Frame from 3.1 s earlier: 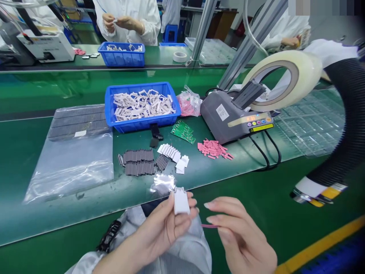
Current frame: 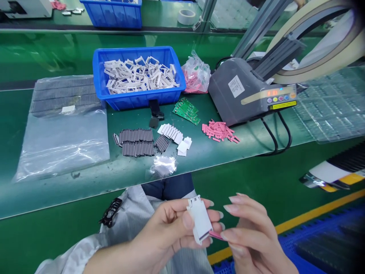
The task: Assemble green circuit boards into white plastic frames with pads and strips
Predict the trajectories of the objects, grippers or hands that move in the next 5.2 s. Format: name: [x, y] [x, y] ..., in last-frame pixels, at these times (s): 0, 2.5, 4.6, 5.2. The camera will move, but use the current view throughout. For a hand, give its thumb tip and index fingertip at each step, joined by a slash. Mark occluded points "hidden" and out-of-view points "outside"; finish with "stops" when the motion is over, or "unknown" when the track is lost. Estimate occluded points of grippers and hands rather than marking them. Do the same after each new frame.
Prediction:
white plastic frame with LCD: [200, 219] [211, 237] hidden outside
pink rubber strip: [216, 235] [229, 248] hidden outside
left hand: [198, 213]/[211, 204] [208, 246]/[216, 218] unknown
right hand: [238, 235]/[222, 238] [225, 261]/[239, 234] unknown

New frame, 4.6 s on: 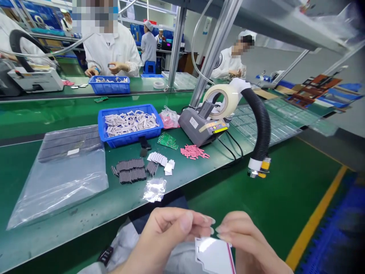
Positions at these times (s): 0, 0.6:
left hand: [198, 214]/[206, 222] [201, 200]/[202, 189]

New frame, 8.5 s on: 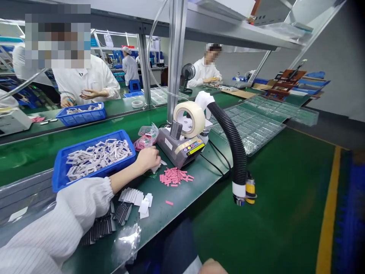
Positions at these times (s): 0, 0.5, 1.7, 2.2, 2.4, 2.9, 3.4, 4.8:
clear protective film: hidden hidden hidden hidden hidden hidden outside [179, 223]
left hand: [160, 158]/[157, 156] [170, 189]/[175, 177] outside outside outside outside outside [155, 273]/[166, 264]

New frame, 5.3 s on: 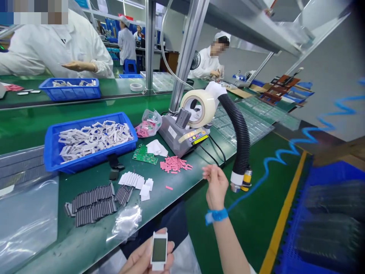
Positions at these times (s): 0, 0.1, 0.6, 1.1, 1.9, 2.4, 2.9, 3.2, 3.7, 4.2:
white plastic frame with LCD: [161, 248] [159, 245] [154, 237] [164, 230] [230, 216] [201, 225] [193, 225] [195, 225] [194, 224] [192, 224]
clear protective film: [204, 170] [203, 152] [202, 152] [205, 172] [223, 202] [243, 234] [201, 234] [198, 229] [196, 225] [192, 223]
right hand: [211, 164]/[206, 167] [207, 149]/[204, 150] [205, 147]/[203, 150] [211, 170]/[209, 170] unknown

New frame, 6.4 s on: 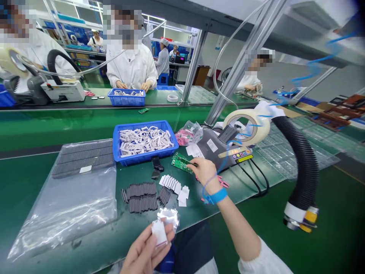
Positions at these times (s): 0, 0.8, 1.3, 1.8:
white plastic frame with LCD: [159, 233] [176, 242] [183, 250] [183, 241]
green circuit board: [184, 160] [182, 238] [189, 246] [182, 242]
left hand: [157, 229]/[163, 220] [186, 247]/[189, 226] [193, 257]/[194, 231] [185, 248]/[190, 226]
right hand: [186, 163]/[189, 166] [184, 247]/[192, 271] [188, 257]/outside [181, 254]/outside

